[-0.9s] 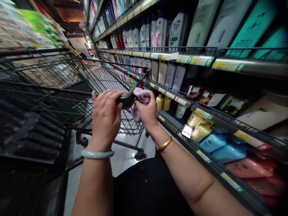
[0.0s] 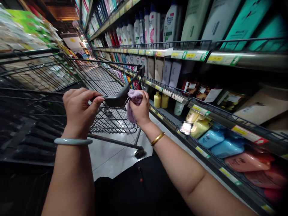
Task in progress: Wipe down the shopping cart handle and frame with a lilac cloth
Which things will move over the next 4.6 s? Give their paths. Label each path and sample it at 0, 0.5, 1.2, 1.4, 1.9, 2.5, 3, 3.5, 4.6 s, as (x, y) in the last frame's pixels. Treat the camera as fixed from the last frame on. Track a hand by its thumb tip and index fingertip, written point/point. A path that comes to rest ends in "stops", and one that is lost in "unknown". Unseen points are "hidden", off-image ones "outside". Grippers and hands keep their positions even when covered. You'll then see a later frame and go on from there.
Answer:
lilac cloth: (135, 99) (141, 99) (140, 96) (145, 98) (143, 94) (144, 97) stops
black wire shopping cart: (79, 93) (69, 95) (69, 97) (73, 96) (74, 94) (77, 95) (75, 96) (73, 95) (70, 97)
left hand: (105, 96)/(102, 100) (111, 91)/(108, 97) (119, 88)/(115, 95) (123, 87)/(117, 94) (123, 87)/(116, 95) (117, 95)/(109, 103) (117, 98)/(107, 106) (118, 94)/(110, 102) (127, 86)/(122, 93)
right hand: (131, 101)/(134, 93) (137, 98)/(142, 93) (138, 95)/(142, 90) (141, 96)/(146, 92) (141, 94)/(145, 89) (142, 96)/(146, 92) (142, 94)/(146, 89) (142, 97)/(145, 92) (144, 96)/(148, 93)

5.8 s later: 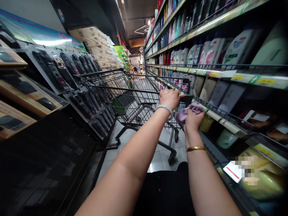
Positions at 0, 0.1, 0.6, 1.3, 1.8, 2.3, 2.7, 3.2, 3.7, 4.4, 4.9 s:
lilac cloth: (191, 111) (193, 110) (204, 109) (213, 108) (204, 106) (198, 106) (201, 107) (197, 106) (191, 106) (180, 108) (178, 108)
black wire shopping cart: (135, 99) (136, 99) (136, 99) (139, 100) (138, 102) (134, 106) (135, 108) (129, 115) stops
left hand: (187, 92)/(178, 97) (189, 92)/(180, 96) (198, 91)/(188, 97) (163, 93)/(154, 97) (158, 95)/(148, 100) (159, 99)/(147, 104) (159, 102)/(146, 107) (158, 106)/(145, 110) stops
right hand: (189, 110)/(196, 107) (190, 109)/(198, 106) (197, 110)/(208, 108) (206, 110)/(217, 106) (204, 108)/(208, 103) (197, 107)/(200, 104) (199, 108)/(204, 104) (193, 108)/(199, 102) (187, 107)/(193, 101) (181, 108)/(184, 103) (179, 108)/(182, 102)

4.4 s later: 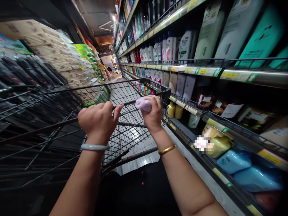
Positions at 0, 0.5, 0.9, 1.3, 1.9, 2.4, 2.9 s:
lilac cloth: (144, 105) (142, 105) (150, 101) (159, 103) (157, 101) (162, 101) (164, 101)
right hand: (145, 105)/(145, 100) (143, 105)/(143, 100) (148, 103)/(149, 98) (157, 102)/(160, 97) (154, 103)/(157, 97) (159, 102)/(163, 96) (160, 100)/(165, 94)

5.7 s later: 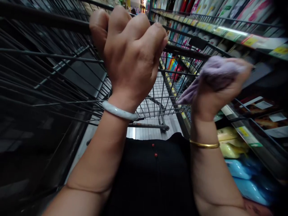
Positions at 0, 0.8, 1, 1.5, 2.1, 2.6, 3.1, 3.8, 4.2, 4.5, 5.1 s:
lilac cloth: (216, 73) (217, 78) (199, 82) (179, 87) (165, 94) (171, 90) (169, 89) (195, 75) (206, 60) (210, 56) (214, 71)
black wire shopping cart: (115, 72) (114, 73) (113, 73) (115, 72) (116, 72) (116, 73) (114, 74) (114, 74) (111, 66) (108, 66) (112, 65)
left hand: (170, 38)/(161, 40) (170, 39)/(160, 37) (170, 42)/(159, 39) (167, 43)/(157, 37) (165, 39)/(157, 38) (165, 41)/(156, 42) (165, 54)/(151, 55) (167, 39)/(161, 40) (168, 38)/(160, 48) (164, 41)/(160, 52) (168, 41)/(159, 50)
right hand: (202, 71)/(215, 62) (205, 76)/(220, 70) (190, 80)/(203, 74) (173, 87)/(178, 82) (163, 91)/(164, 87) (170, 88)/(173, 84) (169, 87)/(170, 81) (190, 72)/(197, 67) (199, 57)/(207, 46) (197, 54)/(212, 42) (204, 68)/(215, 63)

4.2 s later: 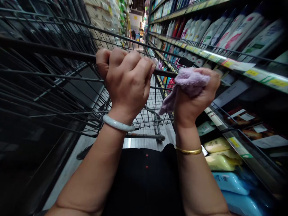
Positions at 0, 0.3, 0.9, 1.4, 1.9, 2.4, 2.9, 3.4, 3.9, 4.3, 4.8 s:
lilac cloth: (189, 83) (191, 80) (197, 90) (191, 98) (179, 101) (175, 104) (167, 105) (171, 105) (166, 106) (164, 107) (158, 108)
black wire shopping cart: (110, 85) (108, 85) (110, 85) (114, 86) (113, 86) (117, 86) stops
right hand: (183, 80)/(189, 72) (181, 78)/(192, 70) (189, 87)/(197, 84) (184, 97)/(191, 94) (175, 101)/(179, 96) (175, 103)/(178, 97) (170, 108)/(170, 99) (172, 106)/(173, 99) (168, 108)/(166, 100) (167, 109)/(165, 101) (164, 110)/(160, 103)

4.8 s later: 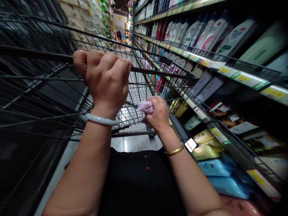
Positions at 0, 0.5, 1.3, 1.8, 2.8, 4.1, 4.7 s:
lilac cloth: (145, 108) (142, 110) (156, 103) (149, 103) (136, 104) (156, 93) (136, 104)
right hand: (151, 109)/(147, 102) (146, 110)/(142, 104) (155, 106)/(155, 100) (148, 103)/(149, 98) (137, 99)/(135, 96) (154, 91)/(156, 85) (137, 101)/(135, 96)

